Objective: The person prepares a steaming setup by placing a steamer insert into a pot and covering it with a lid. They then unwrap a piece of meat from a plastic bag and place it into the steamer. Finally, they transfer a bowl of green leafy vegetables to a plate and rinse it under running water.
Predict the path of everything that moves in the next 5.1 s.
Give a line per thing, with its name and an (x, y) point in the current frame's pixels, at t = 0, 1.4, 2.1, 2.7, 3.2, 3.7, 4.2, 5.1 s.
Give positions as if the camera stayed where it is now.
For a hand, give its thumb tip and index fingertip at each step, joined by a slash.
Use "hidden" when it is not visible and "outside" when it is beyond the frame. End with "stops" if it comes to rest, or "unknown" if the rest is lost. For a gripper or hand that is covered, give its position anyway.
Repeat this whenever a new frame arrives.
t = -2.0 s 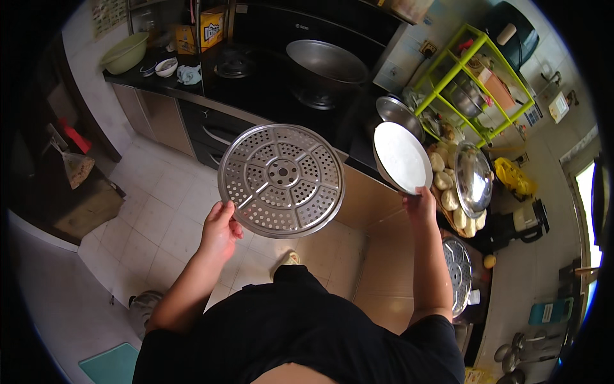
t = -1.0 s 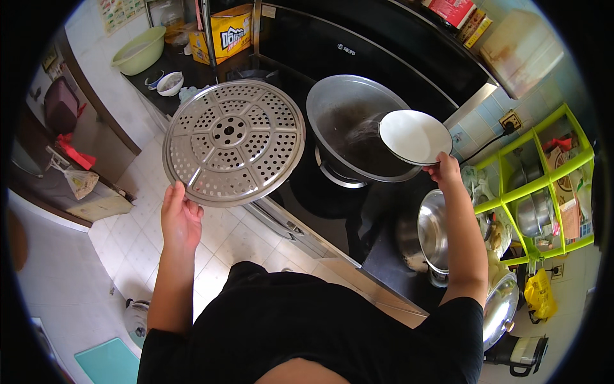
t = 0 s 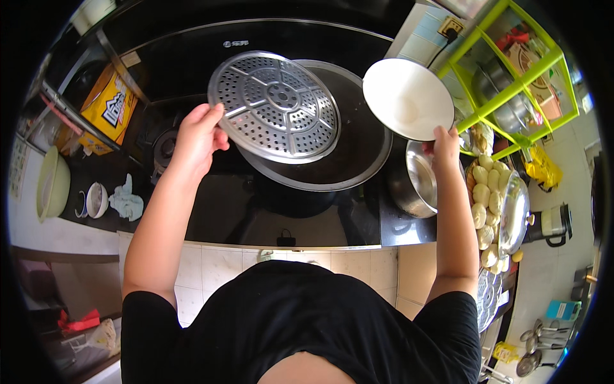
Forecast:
round perforated steel steamer insert: (275, 106) (317, 137) (390, 191) hidden hidden hidden hidden hidden
large white bowl: (408, 99) (441, 206) (452, 276) (471, 364) (473, 371) (474, 366) stops
left hand: (222, 104)/(229, 112) (299, 155)/(310, 118) (407, 292)/(415, 277) (429, 354)/(432, 347) (469, 369)/(467, 366) (471, 365)/(471, 361) stops
right hand: (439, 130)/(439, 124) (457, 239)/(455, 228) (462, 307)/(464, 294) (456, 383)/(459, 377) (465, 383)/(464, 380) (468, 378)/(465, 375) (474, 376)/(474, 374) (478, 374)/(478, 372)

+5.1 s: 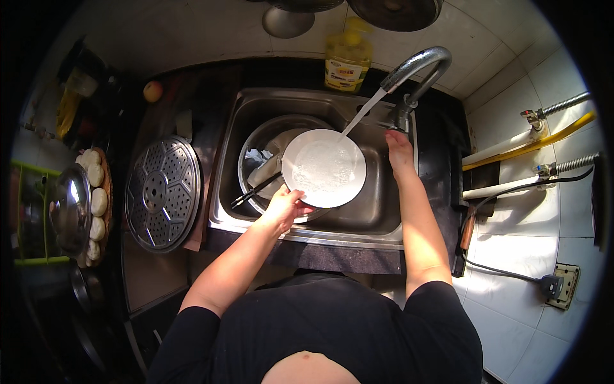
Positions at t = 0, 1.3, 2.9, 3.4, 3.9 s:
large white bowl: (323, 168) (137, 278) (79, 316) stops
left hand: (303, 192)/(304, 182) (148, 340)/(148, 325) (108, 341)/(98, 324) (98, 344)/(92, 337) (127, 383)/(125, 382)
right hand: (388, 135)/(385, 132) (148, 278)/(142, 267) (75, 311)/(74, 307) stops

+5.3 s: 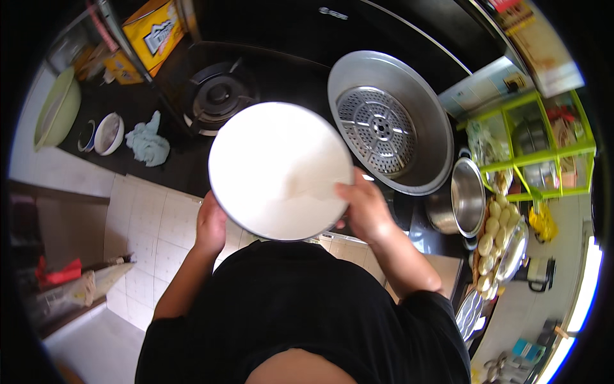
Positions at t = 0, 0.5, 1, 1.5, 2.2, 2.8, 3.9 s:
small white bowl: (108, 133) (108, 133) (108, 133) (108, 133) (108, 133) (113, 134) (322, 236)
clear plastic bag: (107, 132) (107, 132) (107, 132) (107, 132) (107, 132) (113, 133) (340, 250)
metal stove knob: hidden hidden hidden (327, 231) (338, 228) (337, 232) (313, 219)
left hand: (216, 199)/(229, 185) (245, 197)/(248, 184) (251, 192)/(251, 177) (229, 195)/(231, 192) (132, 156)/(137, 153) (117, 146)/(122, 139) (290, 244)/(297, 238)
right hand: (340, 186)/(331, 171) (310, 188)/(312, 179) (340, 217)/(332, 220) (326, 233)/(319, 235) (333, 225)/(328, 227) (330, 226)/(322, 231) (314, 222)/(308, 230)

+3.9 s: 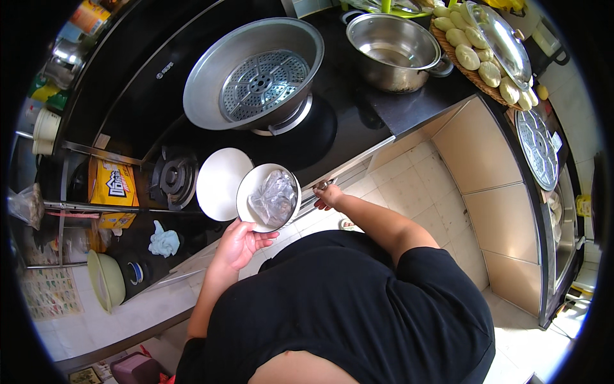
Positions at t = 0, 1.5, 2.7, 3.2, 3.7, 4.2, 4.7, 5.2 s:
small white bowl: (269, 198) (326, 146) (329, 130) stops
clear plastic bag: (273, 197) (331, 137) (336, 100) (325, 86) (356, 28) (387, 64) (338, 66) (237, 63)
piece of dark red meat: (273, 199) (330, 148) (352, 99) (360, 110) (357, 103) (354, 96) (333, 121) (279, 100)
metal stove knob: (323, 186) (368, 188) (368, 188) (368, 188) (368, 188) (368, 188) hidden hidden
left hand: (254, 224)/(265, 215) (315, 164)/(316, 158) (319, 141)/(317, 128) (271, 83)/(284, 81) (360, 41)/(372, 36) (356, 90)/(327, 68) (318, 114)/(309, 91) (263, 118)/(260, 86)
right hand: (314, 189)/(317, 199) (350, 187)/(352, 189) (364, 71)/(330, 84) (371, 79)/(339, 88) (391, 83)/(350, 101) (367, 104)/(357, 77) (365, 91)/(353, 86) (325, 65)/(291, 58)

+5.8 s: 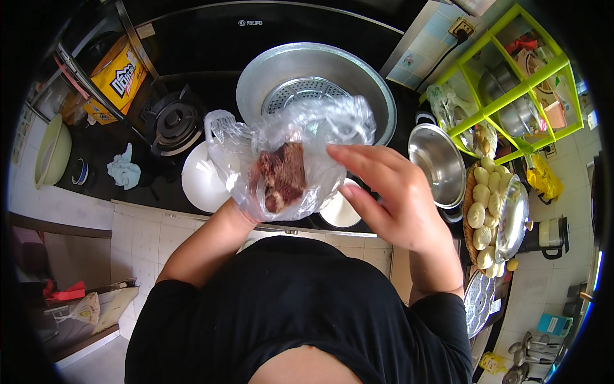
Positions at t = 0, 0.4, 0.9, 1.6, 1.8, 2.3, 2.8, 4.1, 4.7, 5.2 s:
clear plastic bag: (286, 154) (278, 161) (307, 140) (294, 95) (284, 86) (258, 70) (189, 95) (248, 202) (267, 213) (338, 227)
piece of dark red meat: (281, 176) (273, 178) (305, 161) (351, 114) (365, 112) (378, 271) (372, 96) (318, 106) stops
left hand: (262, 134)/(300, 125) (257, 151)/(287, 143) (282, 155)/(270, 117) (240, 89)/(249, 85) (229, 91)/(251, 80) (201, 109)/(217, 85) (163, 140)/(169, 118) (192, 178)/(208, 162) (276, 222)/(279, 197) (344, 222)/(349, 212)
right hand: (351, 184)/(340, 147) (351, 127)/(350, 104) (313, 161)/(312, 152) (372, 107)/(367, 117) (392, 106)/(381, 113) (442, 299)/(372, 232) (399, 100)/(386, 102) (274, 182)/(275, 127) (283, 233)/(280, 204) (340, 233)/(343, 213)

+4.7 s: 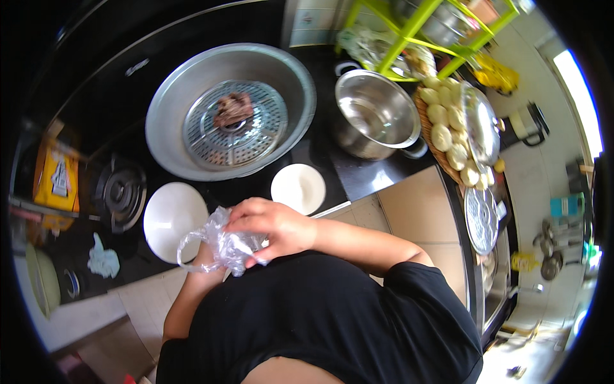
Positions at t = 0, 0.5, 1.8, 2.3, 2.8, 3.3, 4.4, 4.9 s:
clear plastic bag: (228, 242) (303, 219) (328, 196) (250, 235) (222, 260) (230, 270) (204, 295) (202, 298)
domed steel lid with knob: (482, 123) (482, 123) (447, 92) (228, 107) stops
left hand: (242, 244)/(235, 218) (305, 212)/(307, 198) (324, 199)/(334, 196) (246, 243)/(257, 238) (220, 267)/(229, 258) (225, 276)/(235, 265) (199, 290)/(203, 288) (195, 296)/(210, 283)
right hand: (250, 255)/(232, 231) (308, 224)/(300, 203) (485, 76)/(483, 70) (227, 55)/(237, 45) (222, 66)/(232, 57) (340, 158)/(339, 158) (280, 246)/(278, 248) (211, 227)/(218, 229)

